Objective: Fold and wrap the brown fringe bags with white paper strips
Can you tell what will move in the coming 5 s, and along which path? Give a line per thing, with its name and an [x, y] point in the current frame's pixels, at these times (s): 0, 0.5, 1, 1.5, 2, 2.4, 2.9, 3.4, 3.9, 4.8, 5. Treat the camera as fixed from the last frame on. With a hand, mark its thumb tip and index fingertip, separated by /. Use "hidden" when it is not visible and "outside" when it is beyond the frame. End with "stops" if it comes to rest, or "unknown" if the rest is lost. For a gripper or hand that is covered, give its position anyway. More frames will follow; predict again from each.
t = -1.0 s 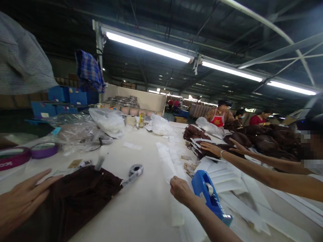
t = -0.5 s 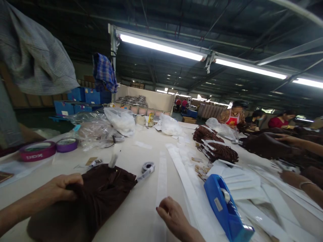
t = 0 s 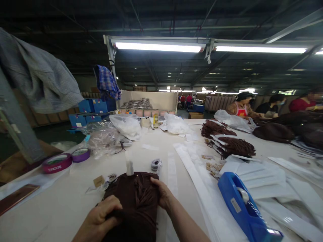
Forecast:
brown fringe bag: [132, 205] [174, 211] [174, 224] [173, 219] [173, 219] [170, 220] [168, 221] [171, 220] [171, 221] [170, 215] [168, 216]
left hand: [121, 212]/[117, 218] [163, 205]/[164, 208] [157, 237]/[165, 206] [156, 229]/[162, 237] [146, 231]/[153, 227] [144, 227]/[146, 215] [148, 226]/[146, 212] [148, 236]/[139, 223] [148, 232]/[143, 218] [145, 223]/[136, 209] [145, 223]/[138, 212]
right hand: [150, 179]/[147, 182] [183, 178]/[183, 174] outside/[189, 220] [202, 241]/[196, 240] [206, 240]/[200, 238] outside/[198, 227] [201, 239]/[205, 229] [206, 237]/[208, 221] [207, 238]/[203, 219] [199, 230]/[202, 218] [201, 239]/[204, 230]

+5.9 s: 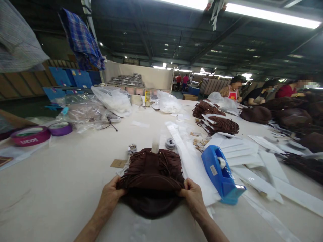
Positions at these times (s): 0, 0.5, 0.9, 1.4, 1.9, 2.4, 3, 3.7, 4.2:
brown fringe bag: [152, 181] [153, 177] [153, 178] [151, 175] stops
left hand: [127, 186]/[125, 183] [133, 184]/[127, 179] [130, 186]/[126, 185] [124, 184]/[119, 187] [124, 184]/[118, 188] [127, 181]/[126, 174] [122, 187]/[127, 179] [147, 196]/[157, 184] [128, 206]/[140, 190]
right hand: [180, 188]/[189, 189] [181, 187]/[183, 185] [183, 188]/[186, 188] [181, 193]/[176, 200] [181, 196]/[179, 193] [183, 190]/[178, 191] [178, 187]/[174, 189] [171, 208]/[164, 208] [164, 201]/[157, 194]

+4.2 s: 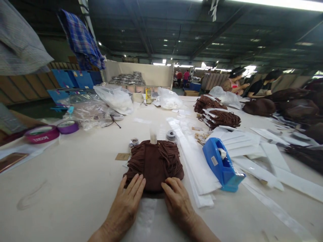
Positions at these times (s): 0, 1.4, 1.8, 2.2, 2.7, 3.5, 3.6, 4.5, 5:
brown fringe bag: [153, 166] [151, 159] [154, 176] [155, 177] [159, 177] [158, 172] [158, 173] [159, 174] [158, 176]
white paper strip: [146, 215] [142, 211] [160, 216] [161, 136] stops
left hand: [134, 195]/[144, 181] [145, 177]/[151, 170] [153, 205]/[161, 194] [154, 202]/[160, 201] [153, 166]/[153, 157] [134, 151]/[135, 149] [144, 158]/[146, 154] [151, 170]/[155, 161] [152, 170]/[155, 161]
right hand: [167, 190]/[160, 183] [149, 213]/[151, 213] [164, 223]/[168, 232] [159, 188]/[156, 175] [157, 188]/[158, 176] [157, 189]/[157, 177] [156, 189]/[157, 176] [176, 168]/[173, 156] [195, 190]/[191, 192]

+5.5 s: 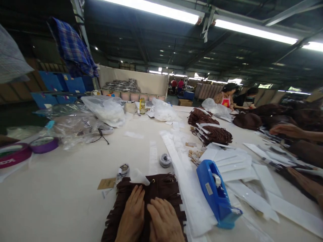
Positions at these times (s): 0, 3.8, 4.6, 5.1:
brown fringe bag: [147, 207] [155, 196] [156, 206] [157, 203]
white paper strip: [153, 157] [165, 174] [161, 183] [158, 206]
left hand: [139, 202]/[143, 191] [165, 192]/[161, 194] [165, 189]/[160, 194] [168, 178]/[163, 182]
right hand: [158, 222]/[153, 212] [167, 166]/[169, 164] [162, 167]/[163, 167] [162, 161]/[165, 162]

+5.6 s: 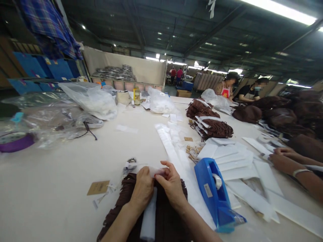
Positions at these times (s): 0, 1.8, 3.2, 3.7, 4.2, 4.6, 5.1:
brown fringe bag: [149, 210] [148, 230] [150, 210] [147, 213] [147, 220] [146, 227] [143, 233]
white paper strip: [149, 208] [151, 219] [152, 207] [149, 208] [149, 210] [147, 217] [144, 226]
left hand: [151, 178]/[155, 176] outside unknown
right hand: [157, 175]/[161, 163] outside [157, 180]/[153, 179] [150, 177]/[147, 181] [150, 182]/[146, 181] [153, 186]/[147, 179] [144, 188]/[142, 173]

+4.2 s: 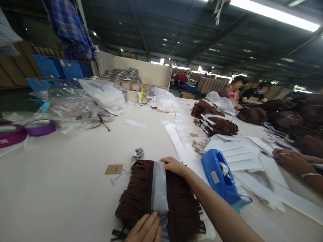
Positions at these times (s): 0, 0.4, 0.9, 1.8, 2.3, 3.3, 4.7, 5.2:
brown fringe bag: [158, 198] [159, 201] [158, 203] [158, 205] [159, 205] [160, 205] [160, 199] [160, 201]
white paper strip: [159, 190] [159, 193] [159, 197] [158, 193] [161, 194] [160, 197] [161, 191] [161, 192]
right hand: [160, 166]/[156, 166] [163, 169]/[157, 164] [157, 167]/[154, 155] [165, 205]/[153, 194] [166, 209]/[158, 207] outside unknown

